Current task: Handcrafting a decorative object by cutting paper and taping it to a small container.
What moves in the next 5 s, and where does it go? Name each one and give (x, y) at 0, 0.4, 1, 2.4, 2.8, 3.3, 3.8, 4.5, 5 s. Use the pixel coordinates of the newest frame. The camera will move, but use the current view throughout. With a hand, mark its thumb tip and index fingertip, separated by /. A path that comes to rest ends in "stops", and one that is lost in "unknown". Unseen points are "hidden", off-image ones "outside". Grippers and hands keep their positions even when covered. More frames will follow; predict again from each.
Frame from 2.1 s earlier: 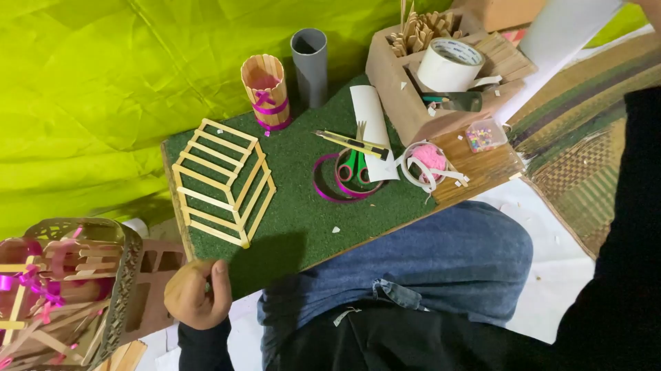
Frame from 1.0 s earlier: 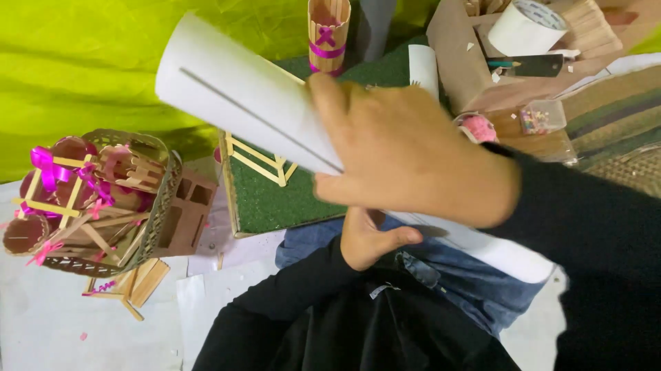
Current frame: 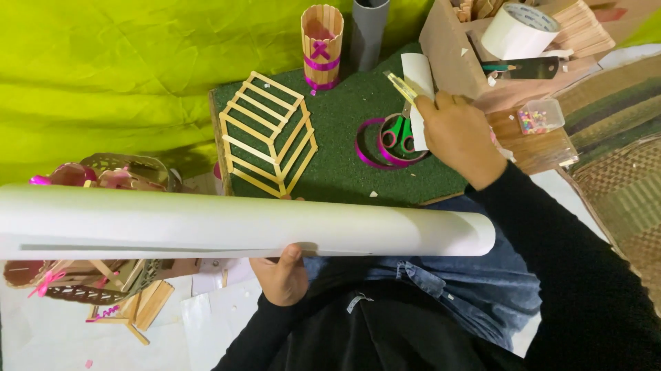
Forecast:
large roll of white paper: (232, 227) (241, 231) (243, 212) (320, 169) (329, 158) (323, 152) (340, 155) (370, 161) (365, 158)
green-handled scissors: (400, 130) (400, 130) (407, 119) (423, 180) (421, 160) (421, 160) (412, 203) (414, 218) (418, 240)
yellow utility knife: (405, 90) (426, 125) stops
left hand: (299, 248)/(277, 207) (291, 249)/(270, 209) (283, 233)/(266, 206) (325, 205)/(301, 163) (318, 217)/(254, 171) (313, 216)/(268, 170) (326, 216)/(270, 174) (345, 210)/(321, 180) (354, 213)/(324, 177)
right hand: (431, 120)/(426, 106) (414, 139)/(421, 136) (407, 129)/(417, 110) (424, 218)/(409, 159) (429, 198)/(410, 149) (421, 180)/(425, 141) (417, 220)/(413, 187) (409, 235)/(412, 195) (413, 277)/(408, 240)

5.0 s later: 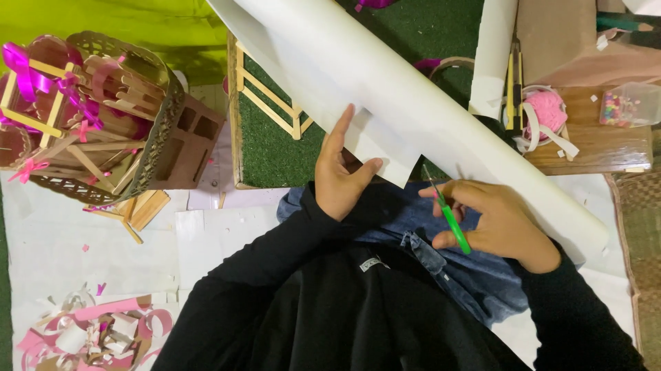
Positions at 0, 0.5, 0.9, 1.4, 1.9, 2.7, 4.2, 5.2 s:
large roll of white paper: (408, 103) (413, 96) (408, 88) (416, 82) (415, 79) (411, 78) (411, 80) (423, 83)
green-handled scissors: (445, 209) (440, 197) (443, 201) (441, 196) (431, 184) (426, 182) (420, 179) (415, 177)
left hand: (378, 164)/(354, 114) (384, 166)/(369, 118) (384, 161)/(374, 117) (388, 168)/(379, 113) (391, 164)/(375, 109) (389, 164)/(372, 108) (389, 164)/(373, 109) (393, 170)/(376, 115)
right hand: (427, 246)/(431, 207) (421, 234)/(421, 186) (436, 242)/(430, 211) (445, 234)/(428, 204) (427, 219)/(427, 202) (425, 218)/(424, 200) (416, 218)/(420, 199) (409, 213)/(414, 197)

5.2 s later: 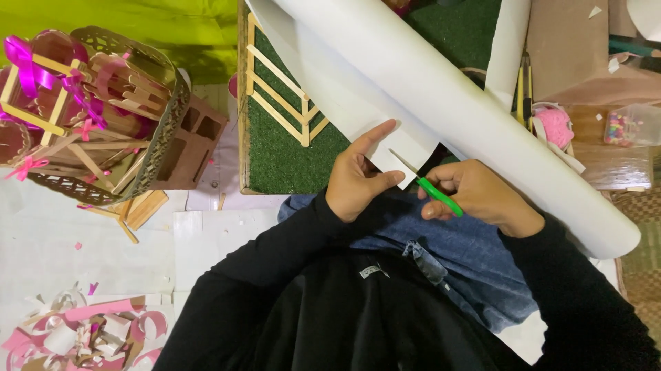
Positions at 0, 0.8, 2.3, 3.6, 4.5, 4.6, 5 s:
green-handled scissors: (426, 183) (429, 184) (428, 184) (419, 174) stops
left hand: (405, 177)/(390, 120) (389, 166)/(387, 121) (383, 162)/(385, 133) (377, 157)/(375, 122) (374, 156)/(372, 119) (374, 157)/(373, 120) (379, 158)/(376, 121)
right hand: (419, 220)/(424, 203) (427, 222)/(428, 203) (423, 218)/(409, 142) (418, 210)/(422, 165) (417, 208)/(428, 173) stops

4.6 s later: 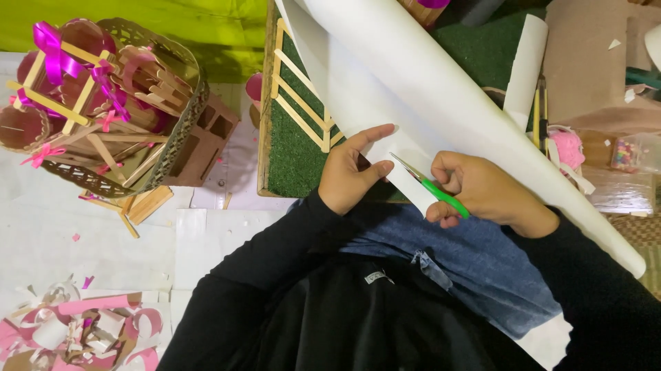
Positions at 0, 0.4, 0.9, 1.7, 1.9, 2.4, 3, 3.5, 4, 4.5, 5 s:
large roll of white paper: (454, 103) (453, 103) (451, 104) (457, 110) (457, 110) (455, 112) (459, 116) (460, 118) (464, 120) stops
green-handled scissors: (429, 184) (427, 182) (423, 178) (418, 178) (417, 178) (416, 178) (413, 176) (411, 174) (410, 174) (405, 171) (401, 168)
left hand: (389, 164)/(390, 128) (394, 166)/(394, 130) (396, 168)/(396, 131) (390, 167)/(387, 125) (379, 158)/(377, 119) (381, 162)/(381, 123) (385, 163)/(386, 125) (386, 167)/(384, 127) (370, 151)/(369, 113) (373, 155)/(372, 116) (375, 156)/(374, 118)
right hand: (424, 218)/(439, 186) (424, 217)/(441, 184) (417, 215)/(437, 181) (415, 216)/(432, 179) (415, 218)/(431, 182) (414, 213)/(434, 178) (408, 209)/(429, 175) (407, 207)/(427, 172) (405, 208)/(426, 173) (400, 208)/(423, 171) (398, 202)/(423, 165)

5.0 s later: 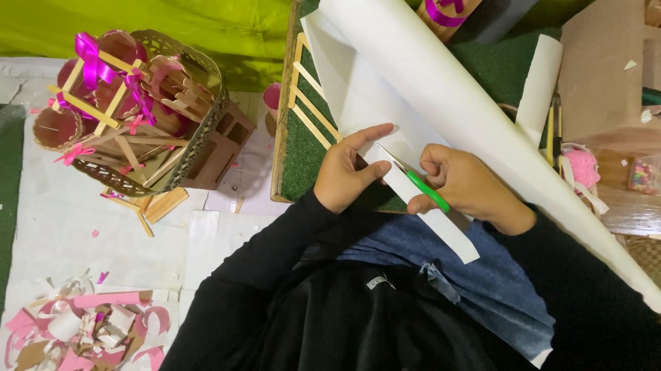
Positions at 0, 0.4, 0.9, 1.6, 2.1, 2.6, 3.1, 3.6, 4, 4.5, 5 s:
large roll of white paper: (477, 136) (478, 135) (478, 138) (479, 141) (485, 141) (488, 144) (490, 146) (497, 150) (498, 152) (500, 155) (502, 155)
green-handled scissors: (413, 177) (412, 174) (409, 176) (406, 172) (408, 171) (407, 172) (404, 170) (405, 168) (403, 166) stops
left hand: (388, 164)/(388, 128) (384, 159)/(385, 123) (376, 153)/(376, 115) (380, 157)/(380, 119) (377, 150)/(374, 115) (375, 153)/(374, 114) (381, 156)/(379, 120) (369, 144)/(364, 105) (371, 147)/(366, 105) (372, 150)/(369, 109) (364, 140)/(362, 104)
right hand: (409, 211)/(435, 176) (408, 208)/(430, 172) (406, 207)/(428, 172) (400, 204)/(424, 169) (402, 202)/(424, 167) (402, 204)/(422, 167) (397, 201)/(419, 164) (400, 199)/(420, 165) (397, 197)/(420, 163) (397, 195)/(419, 158) (399, 195)/(418, 156)

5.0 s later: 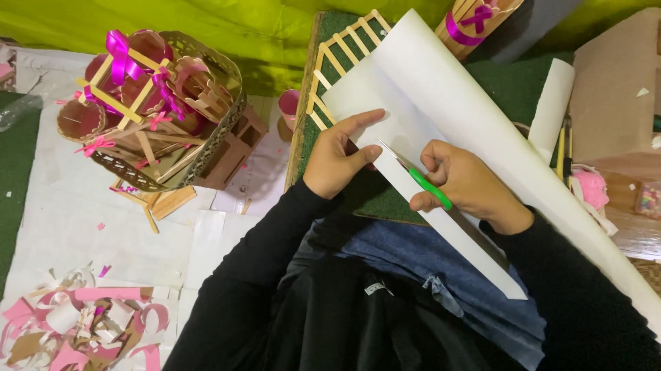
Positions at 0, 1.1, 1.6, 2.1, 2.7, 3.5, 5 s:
large roll of white paper: (516, 172) (521, 178) (519, 182) (520, 185) (523, 192) (525, 193) (535, 201)
green-handled scissors: (415, 173) (413, 170) (409, 172) (404, 166) (402, 167) (396, 159) (392, 156)
left hand: (379, 150)/(380, 115) (380, 150)/(382, 114) (376, 151)/(376, 114) (380, 156)/(380, 119) (369, 150)/(367, 111) (371, 149)/(370, 112) (372, 150)/(375, 112)
right hand: (411, 206)/(431, 169) (406, 202)/(428, 165) (403, 203)/(423, 167) (398, 197)/(417, 161) (396, 197)/(415, 162) (391, 189)/(412, 154) (388, 184)/(405, 148)

